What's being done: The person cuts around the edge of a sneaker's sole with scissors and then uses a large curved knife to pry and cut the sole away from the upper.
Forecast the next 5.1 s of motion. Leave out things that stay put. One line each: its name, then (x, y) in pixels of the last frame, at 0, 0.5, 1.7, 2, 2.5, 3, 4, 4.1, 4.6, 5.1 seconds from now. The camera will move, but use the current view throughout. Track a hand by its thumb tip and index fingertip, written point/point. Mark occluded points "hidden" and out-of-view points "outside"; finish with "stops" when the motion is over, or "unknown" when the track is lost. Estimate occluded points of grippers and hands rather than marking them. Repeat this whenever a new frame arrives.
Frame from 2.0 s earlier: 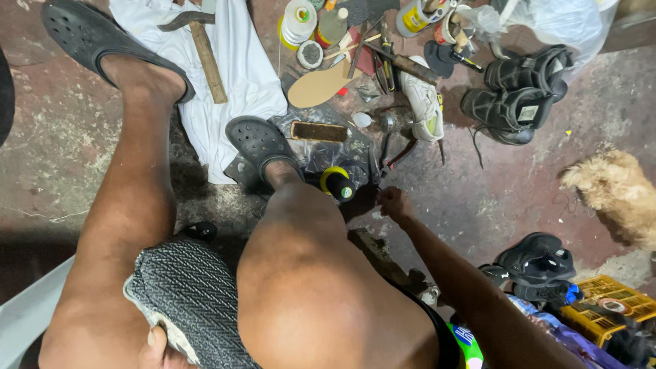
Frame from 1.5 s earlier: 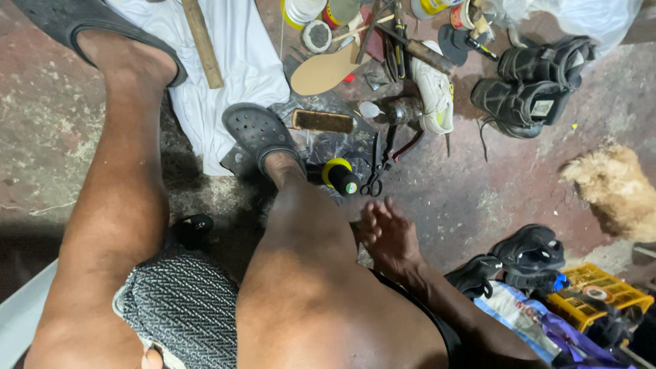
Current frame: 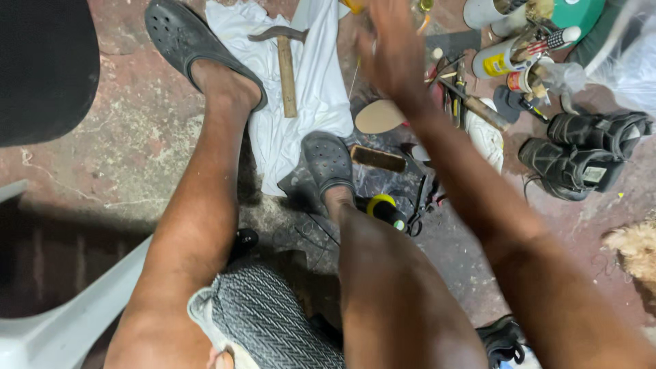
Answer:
grey knit sneaker with cream and black sole: (261, 323) (252, 329) outside outside outside outside outside outside outside outside
large curved knife: hidden hidden (628, 347) outside outside outside outside outside outside outside
left hand: (204, 41)/(227, 29) (198, 111)/(215, 101) outside outside outside outside outside outside outside outside
right hand: (360, 33)/(372, 24) outside outside/(655, 340) outside/(618, 337) outside outside outside outside outside outside

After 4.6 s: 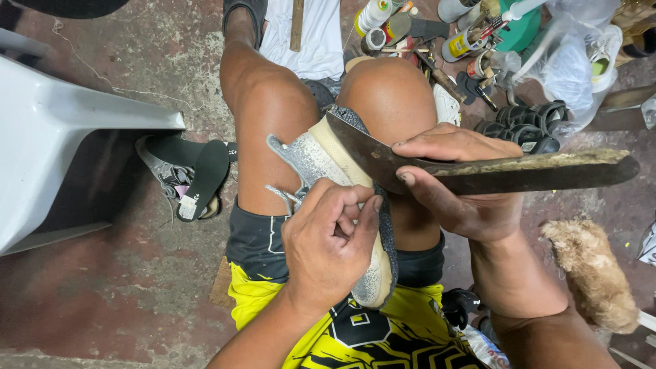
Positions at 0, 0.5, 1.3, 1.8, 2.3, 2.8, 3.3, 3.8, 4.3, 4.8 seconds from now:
grey knit sneaker with cream and black sole: (348, 184) (348, 186) (348, 183) (357, 188) (369, 186) (359, 187) (349, 205) (346, 201) (347, 200) (369, 181)
large curved knife: (466, 174) (463, 181) (470, 190) (492, 148) (488, 155) (480, 153) (471, 155) (467, 160) (470, 145) (492, 150)
left hand: (378, 202)/(368, 196) (373, 201)/(365, 195) (363, 194)/(357, 186) (364, 172)/(353, 163) (369, 168)/(360, 166) (346, 179)/(336, 167) (330, 173)/(319, 184) (325, 165)/(324, 165) (326, 167)/(321, 169) (386, 187)/(371, 165)
right hand: (402, 168)/(406, 145) (407, 176)/(405, 157) (422, 185)/(412, 172) (510, 127)/(457, 155) (499, 143)/(442, 173) (490, 144)/(438, 168) (506, 158)/(444, 171) (498, 145)/(459, 181) (493, 104)/(471, 157) (521, 108)/(481, 163)

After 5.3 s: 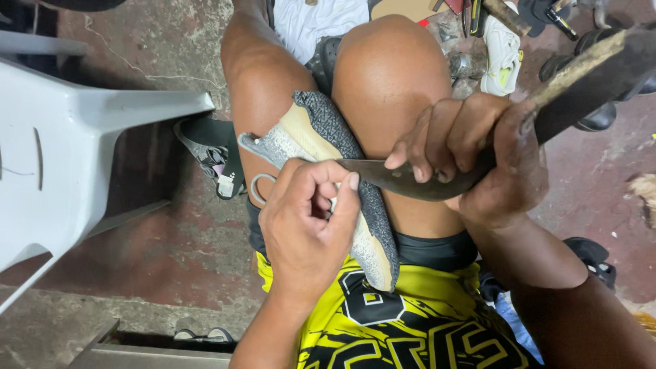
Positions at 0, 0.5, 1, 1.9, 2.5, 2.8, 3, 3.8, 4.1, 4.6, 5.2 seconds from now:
grey knit sneaker with cream and black sole: (354, 190) (346, 182) (346, 179) (341, 181) (341, 185) (341, 179) (338, 178) (340, 180) (339, 184) stops
large curved knife: (492, 154) (487, 160) (522, 161) (481, 187) (486, 195) (520, 190) (508, 195) (490, 195) (507, 207) (499, 200) (488, 205)
left hand: (352, 178)/(344, 177) (350, 186)/(340, 187) (354, 181)/(339, 168) (351, 202)/(341, 198) (353, 211)/(344, 204) (358, 206)/(345, 201) (355, 210)/(346, 207) (347, 221)/(343, 217) (350, 218)/(342, 212) (336, 221)/(333, 215) (340, 229)/(338, 223)
right hand: (535, 109)/(468, 166) (517, 139)/(457, 187) (630, 115)/(524, 161) (539, 169)/(465, 206) (533, 186)/(479, 223) (633, 146)/(532, 191) (616, 165)/(516, 206) (543, 171)/(485, 218) (602, 191)/(507, 229) (596, 186)/(500, 223) (558, 192)/(483, 229)

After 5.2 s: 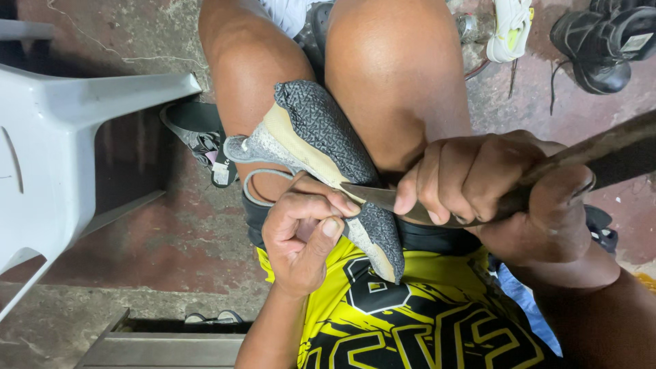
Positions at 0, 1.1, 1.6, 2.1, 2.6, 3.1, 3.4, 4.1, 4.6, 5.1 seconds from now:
grey knit sneaker with cream and black sole: (330, 174) (317, 164) (332, 175) (353, 176) (375, 196) (349, 205) (355, 213) (351, 213) (347, 216) (368, 153)
large curved knife: (502, 193) (535, 164) (568, 166) (584, 178) (618, 173) (518, 168) (485, 153) (488, 132) (494, 127) (443, 130)
left hand: (336, 222)/(334, 215) (357, 193)/(359, 163) (371, 169)/(372, 160) (371, 157)/(382, 144) (390, 153)/(378, 146) (338, 158)/(331, 154) (348, 171)/(346, 153) (324, 170)/(334, 158) (329, 168)/(324, 159) (321, 157)/(319, 152)
right hand: (591, 180)/(495, 218) outside/(562, 161) outside/(627, 143) outside/(613, 190) outside/(638, 153) (517, 147)/(499, 150) (485, 126)/(467, 136) (504, 105)/(480, 112) (516, 111)/(493, 107) (434, 118)/(429, 103)

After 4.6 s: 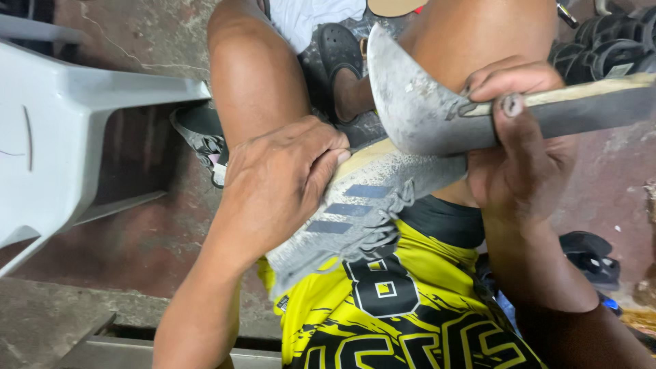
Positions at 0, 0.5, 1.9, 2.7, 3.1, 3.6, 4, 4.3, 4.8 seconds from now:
grey knit sneaker with cream and black sole: (354, 200) (376, 149) (328, 126) (338, 134) (324, 125) (317, 120) (319, 123) (321, 123) (322, 129)
large curved knife: (492, 121) (446, 118) (459, 180) (367, 155) (326, 139) (324, 152) (324, 156) (326, 164) (317, 156)
left hand: (339, 154)/(336, 147) (331, 150)/(330, 146) (292, 167)/(304, 169) (289, 164)/(290, 163) (285, 158)/(277, 160) (279, 155)/(270, 159) stops
right hand: (512, 105)/(491, 104) (437, 106)/(433, 94) (472, 137)/(499, 136) (341, 154)/(351, 134) (303, 134)/(306, 126) (306, 150)/(300, 129) (309, 152)/(299, 138) (310, 158)/(302, 146) (293, 152)/(287, 157)

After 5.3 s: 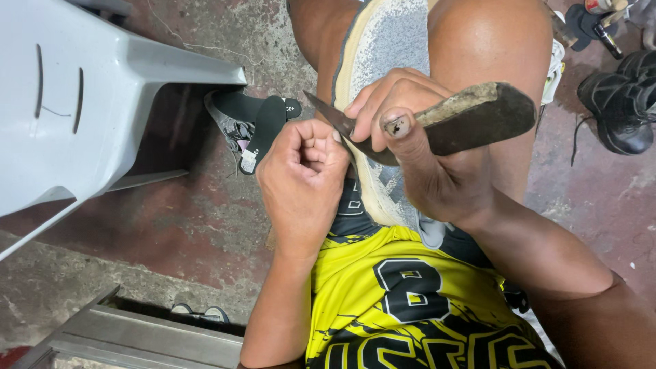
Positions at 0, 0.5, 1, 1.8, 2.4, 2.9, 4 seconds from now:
grey knit sneaker with cream and black sole: (381, 118) (383, 119) (380, 112) (383, 123) (406, 122) (411, 120) (441, 120)
large curved knife: (410, 138) (410, 137) (399, 156) (436, 129) (554, 151) (612, 177) (587, 118)
left hand: (335, 136)/(328, 138) (336, 136)/(331, 139) (337, 140)/(330, 142) (323, 142)/(319, 130) (359, 146)/(382, 112) (377, 130)/(383, 97) (451, 216)/(423, 196)
right hand: (391, 119)/(382, 149) (387, 117)/(386, 146) (365, 139)/(377, 154) (410, 99)/(407, 152) outside/(595, 127) outside outside/(611, 109)

